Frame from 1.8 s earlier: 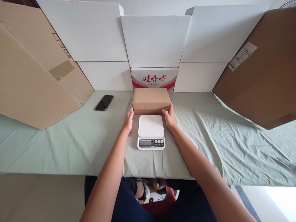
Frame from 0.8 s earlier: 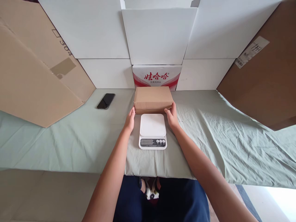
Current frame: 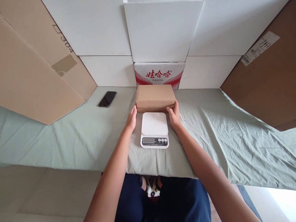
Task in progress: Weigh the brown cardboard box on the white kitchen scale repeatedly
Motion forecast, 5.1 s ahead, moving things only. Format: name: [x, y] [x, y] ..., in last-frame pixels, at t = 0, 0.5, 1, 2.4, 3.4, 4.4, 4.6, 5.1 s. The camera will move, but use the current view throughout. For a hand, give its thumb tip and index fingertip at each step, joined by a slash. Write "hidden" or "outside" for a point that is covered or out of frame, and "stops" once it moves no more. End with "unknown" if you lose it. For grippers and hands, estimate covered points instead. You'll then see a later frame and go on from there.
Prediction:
small brown cardboard box: [155, 97] [155, 97] [155, 97] [155, 98] [158, 114] [159, 106] [158, 91] [156, 98]
left hand: [135, 107]/[138, 102] [135, 107]/[138, 102] [135, 107]/[138, 102] [135, 108]/[137, 102] [129, 137]/[133, 121] [128, 129]/[132, 116] [132, 107]/[138, 103] [119, 101]/[125, 97]
right hand: [168, 108]/[171, 98] [168, 108]/[171, 98] [168, 108]/[171, 98] [167, 108]/[172, 98] [174, 131]/[184, 114] [175, 124]/[187, 106] [171, 108]/[181, 92] [176, 104]/[186, 94]

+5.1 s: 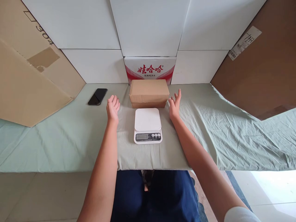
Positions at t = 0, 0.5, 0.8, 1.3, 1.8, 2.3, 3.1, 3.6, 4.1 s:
small brown cardboard box: [149, 93] [149, 93] [149, 93] [147, 86] [149, 108] [149, 109] [150, 109] [146, 87] [148, 93]
left hand: [109, 98]/[116, 94] [123, 100]/[130, 98] [124, 101]/[130, 98] [122, 104]/[125, 95] [118, 137]/[123, 120] [118, 135]/[123, 119] [118, 135]/[121, 118] [124, 102]/[127, 96] [128, 102]/[132, 97]
right hand: [168, 98]/[178, 89] [163, 99]/[164, 91] [164, 99]/[163, 92] [160, 106]/[169, 88] [165, 127]/[176, 108] [166, 127]/[176, 108] [168, 126]/[179, 106] [161, 101]/[169, 85] [161, 100]/[167, 90]

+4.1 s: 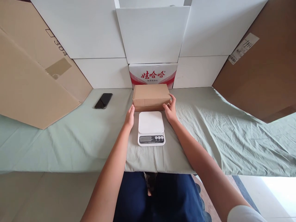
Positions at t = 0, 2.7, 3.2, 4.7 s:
small brown cardboard box: [151, 97] [151, 96] [150, 98] [152, 112]
right hand: [163, 104]/[169, 94] [161, 104]/[165, 94] [164, 119]/[171, 102] [182, 124]/[187, 112]

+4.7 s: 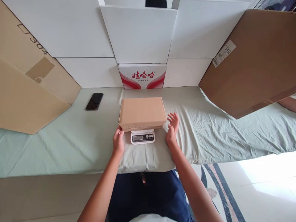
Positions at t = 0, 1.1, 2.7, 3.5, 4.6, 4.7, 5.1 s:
small brown cardboard box: [142, 113] [142, 98] [141, 99] [141, 115] [141, 99] stops
right hand: [169, 124]/[174, 114] [156, 110]/[163, 96] [152, 115]/[160, 98] [155, 131]/[163, 114] [154, 106]/[158, 95] [155, 105]/[159, 95] [153, 106]/[156, 95]

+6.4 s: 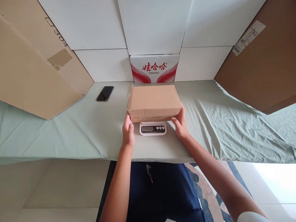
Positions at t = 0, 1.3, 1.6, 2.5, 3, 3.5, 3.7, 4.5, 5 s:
small brown cardboard box: [154, 103] [151, 89] [151, 89] [155, 103] [154, 103] [154, 102] [155, 99] [154, 89] [154, 88]
left hand: [130, 123]/[131, 108] [133, 94]/[137, 92] [126, 92]/[128, 90] [128, 123]/[134, 113] [130, 120]/[133, 110] [129, 120]/[132, 108] [128, 113]/[133, 103] [133, 93]/[136, 90] [134, 93]/[139, 90]
right hand: [172, 117]/[176, 101] [165, 93]/[168, 84] [170, 92]/[175, 82] [172, 119]/[181, 102] [173, 116]/[179, 100] [174, 115]/[181, 99] [175, 110]/[182, 93] [170, 92]/[172, 84] [172, 91]/[173, 82]

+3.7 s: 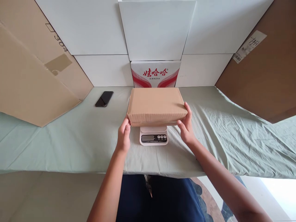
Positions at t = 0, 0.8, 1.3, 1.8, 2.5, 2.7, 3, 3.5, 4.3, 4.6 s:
small brown cardboard box: [156, 107] [155, 96] [155, 95] [159, 106] [156, 110] [156, 110] [156, 111] [156, 110] [156, 95] [154, 96]
left hand: [127, 123]/[133, 110] [133, 100]/[137, 96] [134, 99]/[140, 96] [131, 131]/[137, 116] [128, 132]/[133, 117] [128, 132]/[132, 117] [122, 131]/[127, 114] [125, 130]/[133, 115] [132, 100]/[140, 97] [130, 100]/[138, 97]
right hand: [178, 119]/[185, 101] [172, 99]/[173, 91] [174, 98]/[175, 89] [181, 124]/[188, 106] [177, 124]/[182, 107] [177, 123]/[183, 107] [180, 123]/[187, 106] [179, 124]/[185, 106] [173, 100]/[174, 90] [171, 100]/[173, 90]

